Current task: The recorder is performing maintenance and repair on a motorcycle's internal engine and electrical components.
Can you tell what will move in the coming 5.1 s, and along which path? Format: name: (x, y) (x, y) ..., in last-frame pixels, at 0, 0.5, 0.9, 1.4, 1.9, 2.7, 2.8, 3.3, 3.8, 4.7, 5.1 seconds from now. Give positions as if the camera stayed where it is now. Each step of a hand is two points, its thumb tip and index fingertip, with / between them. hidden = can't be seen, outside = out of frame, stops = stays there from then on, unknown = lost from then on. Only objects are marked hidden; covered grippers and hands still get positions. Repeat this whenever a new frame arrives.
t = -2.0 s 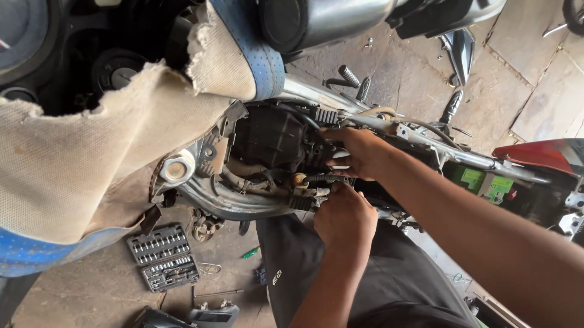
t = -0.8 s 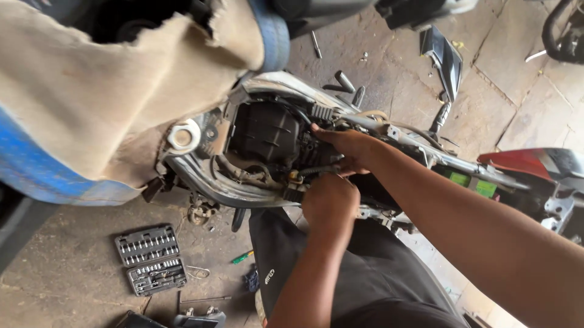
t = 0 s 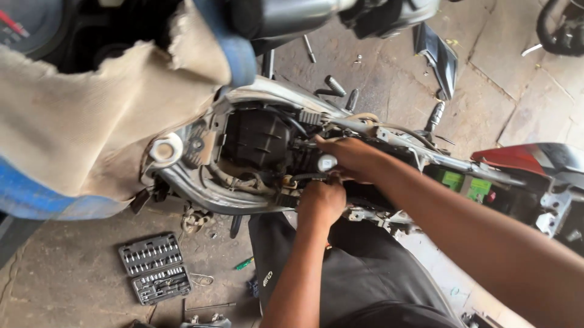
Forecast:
grey rubber fuel hose: (310, 177) (302, 175) (307, 168) (307, 171) (299, 171) hidden hidden hidden hidden hidden hidden
left hand: (338, 176)/(329, 182) (339, 183)/(324, 188) (341, 190)/(332, 185) (346, 177)/(336, 195) (342, 193)/(319, 171) (307, 182)/(327, 162) (318, 174)/(320, 169) (317, 192)/(316, 165) (319, 178)/(316, 167) (319, 171)/(312, 173) (361, 217)/(350, 180)
right hand: (318, 140)/(320, 153) (322, 143)/(328, 164) (315, 121)/(328, 160) (318, 121)/(326, 155) (342, 209)/(338, 172) (342, 211)/(338, 192) (342, 212)/(340, 193) (341, 202)/(343, 189) (348, 200)/(346, 183) (358, 203)/(352, 183) (355, 210)/(353, 191)

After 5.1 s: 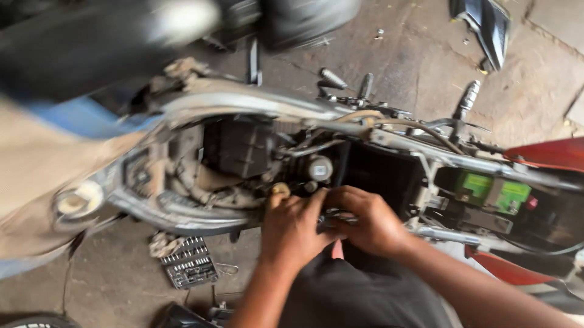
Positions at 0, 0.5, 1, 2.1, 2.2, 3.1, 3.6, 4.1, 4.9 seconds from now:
grey rubber fuel hose: hidden hidden hidden (276, 204) (276, 207) (287, 192) (283, 186) (292, 191) (309, 216)
left hand: (339, 231)/(325, 190) (326, 201)/(313, 204) (324, 181)/(312, 181) (323, 190)/(316, 195) (319, 190)/(316, 203) (322, 196)/(315, 199) (323, 191)/(312, 194) (324, 194)/(316, 188) (319, 193)/(319, 199)
right hand: (333, 222)/(330, 202) (366, 175)/(371, 173) (362, 175)/(368, 176) (349, 179)/(357, 177) (348, 179)/(357, 178) (348, 177)/(355, 174) (351, 175)/(357, 174) (350, 170)/(357, 170) (346, 171)/(353, 168)

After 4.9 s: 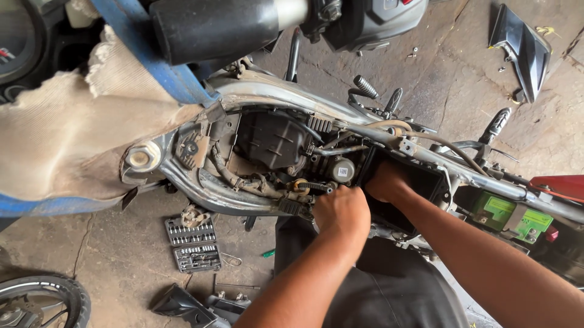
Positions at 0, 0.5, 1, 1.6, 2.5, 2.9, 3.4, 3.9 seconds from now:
grey rubber fuel hose: (336, 223) (349, 242) (279, 250) hidden hidden hidden hidden (301, 221)
left hand: (351, 202)/(349, 208) (334, 277)/(325, 258) (268, 298)/(263, 284) (321, 300)/(315, 296) (326, 250)/(326, 242) (367, 206)/(365, 198) (379, 206)/(372, 197) (362, 201)/(360, 193)
right hand: (372, 186)/(379, 184) (362, 216)/(359, 202) (359, 269)/(359, 246) (405, 282)/(410, 263) (378, 245)/(375, 244) (369, 224)/(370, 219) (351, 216)/(347, 214) (353, 245)/(352, 232)

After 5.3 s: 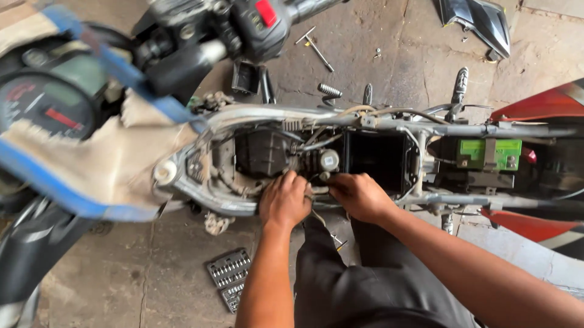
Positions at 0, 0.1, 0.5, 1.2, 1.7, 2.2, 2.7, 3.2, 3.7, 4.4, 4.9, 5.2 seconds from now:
carburetor with round silver cap: (328, 160) (328, 163) (323, 167) (325, 170) (331, 164) (331, 164) (316, 161) (316, 156) stops
left hand: (307, 192)/(302, 188) (306, 195)/(303, 189) (308, 194)/(302, 192) (314, 192)/(303, 183) (318, 188)/(306, 190) (321, 189)/(307, 188) (319, 185)/(305, 186) (319, 182)/(306, 184) (320, 181)/(307, 182) (321, 181)/(308, 182) (323, 187)/(310, 180) (320, 182)/(306, 181)
right hand: (330, 192)/(330, 183) (325, 175)/(327, 168) (318, 159)/(322, 149) (320, 176)/(318, 172) (330, 147)/(324, 137) (318, 142)/(335, 138) (310, 166)/(308, 151) (310, 158)/(308, 147) (313, 158)/(309, 148) (314, 155)/(310, 146) (316, 154)/(316, 150) (312, 153)/(310, 143)

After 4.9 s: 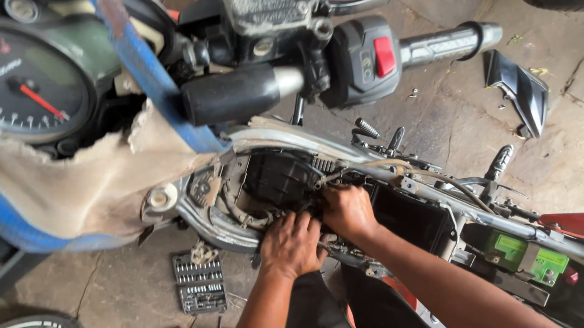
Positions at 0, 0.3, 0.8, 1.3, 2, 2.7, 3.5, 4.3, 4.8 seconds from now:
left hand: (322, 244)/(311, 232) (321, 238)/(307, 231) (322, 238)/(308, 230) (324, 240)/(309, 231) (323, 246)/(311, 224) (325, 242)/(310, 233) (284, 186)/(281, 158) (291, 133)/(289, 125) (296, 120)/(290, 122)
right hand: (324, 203)/(326, 198) (323, 205)/(324, 193) (322, 200)/(323, 194) (320, 200)/(324, 198) (317, 201)/(322, 201) (330, 205)/(325, 193) (323, 201)/(325, 195) (321, 196)/(323, 193) (321, 191)/(321, 189)

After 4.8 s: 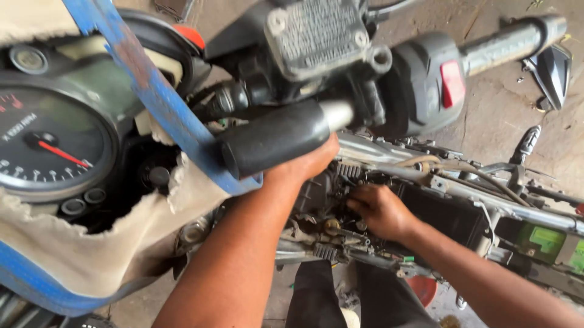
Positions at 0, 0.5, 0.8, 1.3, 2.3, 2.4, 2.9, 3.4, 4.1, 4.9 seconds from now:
carburetor with round silver cap: (354, 205) (351, 210) (354, 207) (355, 213) (360, 205) (360, 207) (357, 211) (359, 209) (364, 204) (368, 212)
left hand: (327, 135)/(319, 134) (337, 135)/(322, 125) (343, 143)/(326, 111) (325, 145)/(319, 129) (329, 137)/(321, 138) (329, 137)/(322, 137) (328, 140)/(324, 138) (330, 139)/(324, 141) (303, 162)/(298, 162) (303, 229)/(297, 227)
right hand: (351, 203)/(350, 200) (349, 207)/(351, 207) (351, 208)/(352, 207) (351, 208)/(351, 207) (359, 201)/(358, 200) (356, 205)/(355, 203) (351, 207)/(354, 206) (361, 211)/(359, 195) (363, 207)/(362, 193) (364, 208)/(367, 206)

